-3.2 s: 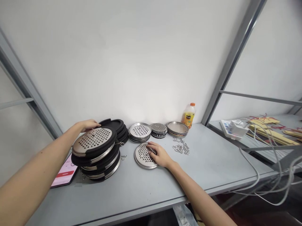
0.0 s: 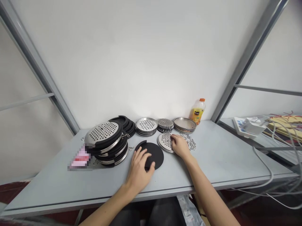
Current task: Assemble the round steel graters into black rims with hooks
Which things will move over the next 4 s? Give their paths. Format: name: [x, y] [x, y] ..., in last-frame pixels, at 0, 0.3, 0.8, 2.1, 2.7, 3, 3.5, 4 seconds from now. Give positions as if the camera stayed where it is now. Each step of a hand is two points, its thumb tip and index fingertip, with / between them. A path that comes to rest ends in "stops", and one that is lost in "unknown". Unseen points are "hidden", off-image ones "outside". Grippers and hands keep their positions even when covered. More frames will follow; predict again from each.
left hand: [150, 163]/[151, 154] [149, 167]/[155, 155] [91, 152]/[74, 133] [104, 150]/[93, 127] [105, 148]/[89, 128] [104, 146]/[90, 128] [102, 148]/[82, 127] [65, 142]/[80, 139]
right hand: [174, 140]/[170, 136] [173, 140]/[170, 136] [149, 140]/[146, 131] [120, 143]/[125, 120] [117, 146]/[123, 123] [118, 142]/[123, 121] [119, 141]/[123, 122] [125, 148]/[132, 135]

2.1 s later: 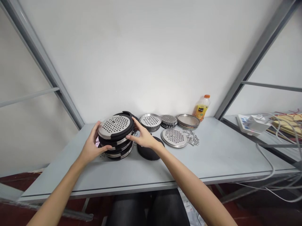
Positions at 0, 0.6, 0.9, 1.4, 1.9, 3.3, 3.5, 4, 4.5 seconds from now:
round perforated steel grater: [174, 138] [174, 138] [174, 138] [174, 138] [174, 138] [174, 138] [173, 136] [173, 134] [161, 137]
left hand: [112, 144]/[100, 122] [113, 142]/[96, 123] [112, 140]/[98, 123] [110, 142]/[90, 121] [75, 136]/[87, 133] [156, 167]/[160, 150] [159, 158]/[161, 145] [158, 155]/[158, 142] [153, 144]/[153, 134]
right hand: [128, 138]/[132, 116] [125, 140]/[129, 118] [126, 136]/[130, 117] [127, 136]/[130, 117] [132, 143]/[138, 130] [170, 131]/[168, 128] [170, 144]/[167, 133] [171, 141]/[167, 133] [164, 150]/[157, 146]

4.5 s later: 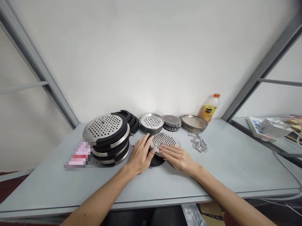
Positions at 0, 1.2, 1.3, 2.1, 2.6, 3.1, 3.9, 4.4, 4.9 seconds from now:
round perforated steel grater: [165, 144] [158, 151] stops
left hand: [154, 150]/[154, 137] [155, 167]/[153, 140] [155, 167]/[153, 140] [156, 168]/[151, 138] [155, 167]/[150, 138] [155, 167]/[151, 139] [157, 170]/[154, 142] [155, 167]/[154, 143] [155, 165]/[154, 143]
right hand: [167, 157]/[158, 153] [165, 157]/[160, 146] [166, 156]/[161, 143] [169, 162]/[165, 138] [168, 161]/[167, 136] [168, 161]/[167, 135] [167, 161]/[164, 138] [178, 139]/[176, 134] [177, 145]/[171, 134]

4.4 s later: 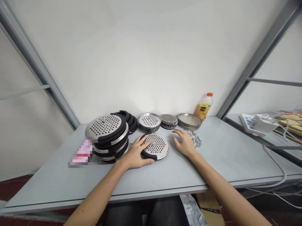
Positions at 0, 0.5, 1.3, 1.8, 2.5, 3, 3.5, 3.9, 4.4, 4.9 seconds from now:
round perforated steel grater: [155, 146] [155, 146] [158, 143] [158, 144] [158, 145] [158, 140] [157, 152] [154, 148] stops
black round plastic rim: [153, 149] [153, 149] [155, 146] [156, 147] [157, 149] [157, 143] [157, 152] [154, 147] stops
left hand: [153, 163]/[152, 141] [153, 161]/[152, 141] [154, 156]/[153, 139] [152, 152]/[154, 142] [150, 152]/[155, 144] [156, 158]/[156, 145] [158, 174]/[160, 152] [149, 157]/[155, 148] [152, 155]/[153, 142] [153, 157]/[153, 142]
right hand: [174, 137]/[172, 132] [174, 142]/[168, 132] [168, 144]/[167, 136] [167, 148]/[165, 134] [169, 145]/[164, 139] [168, 141]/[168, 131] [165, 145]/[162, 139] [168, 140]/[168, 143] [165, 146]/[162, 140] [164, 146]/[160, 140]

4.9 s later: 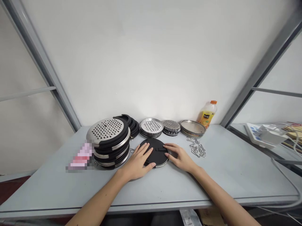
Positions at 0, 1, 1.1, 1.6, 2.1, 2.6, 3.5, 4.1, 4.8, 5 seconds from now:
round perforated steel grater: [154, 153] [154, 153] [154, 153] [154, 153] [154, 153] [154, 153] [155, 155] [157, 156] [158, 160] [159, 160]
black round plastic rim: [154, 153] [154, 153] [154, 153] [154, 153] [154, 153] [154, 153] [154, 154] [156, 155] [158, 160] [159, 160]
small metal hook: hidden [188, 143] [188, 144] [184, 135] [168, 133] [167, 134] [168, 135] [166, 135] stops
left hand: [154, 164]/[154, 148] [153, 165]/[153, 150] [153, 165]/[153, 150] [153, 164]/[153, 150] [153, 164]/[154, 150] [158, 154]/[155, 148] [163, 158]/[158, 147] [159, 174]/[157, 147] [164, 169]/[159, 146] [159, 154]/[157, 148]
right hand: [166, 153]/[162, 146] [186, 142]/[185, 143] [186, 143]/[184, 142] [184, 136]/[181, 134] [169, 132]/[165, 132] [170, 137]/[166, 132] [170, 136]/[166, 136] [169, 137]/[166, 134] [168, 137]/[165, 135] [166, 138]/[163, 136]

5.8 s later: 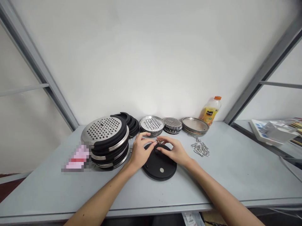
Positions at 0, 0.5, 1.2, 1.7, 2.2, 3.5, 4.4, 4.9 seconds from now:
round perforated steel grater: hidden hidden hidden hidden hidden hidden [161, 156] [162, 146]
black round plastic rim: [159, 161] [159, 161] [159, 161] [159, 161] [159, 161] [163, 163] [161, 154] [159, 145]
left hand: [154, 142]/[156, 142] [152, 142]/[154, 139] [156, 148]/[155, 141] [158, 149]/[155, 142] [158, 148]/[154, 145] [160, 148]/[160, 142] [157, 167]/[157, 145] [150, 155]/[145, 135]
right hand: [159, 148]/[157, 138] [160, 141]/[155, 137] [159, 143]/[154, 143] [159, 143]/[155, 146] [159, 143]/[156, 146] [164, 142]/[160, 143] [169, 134]/[162, 137] [170, 134]/[165, 134]

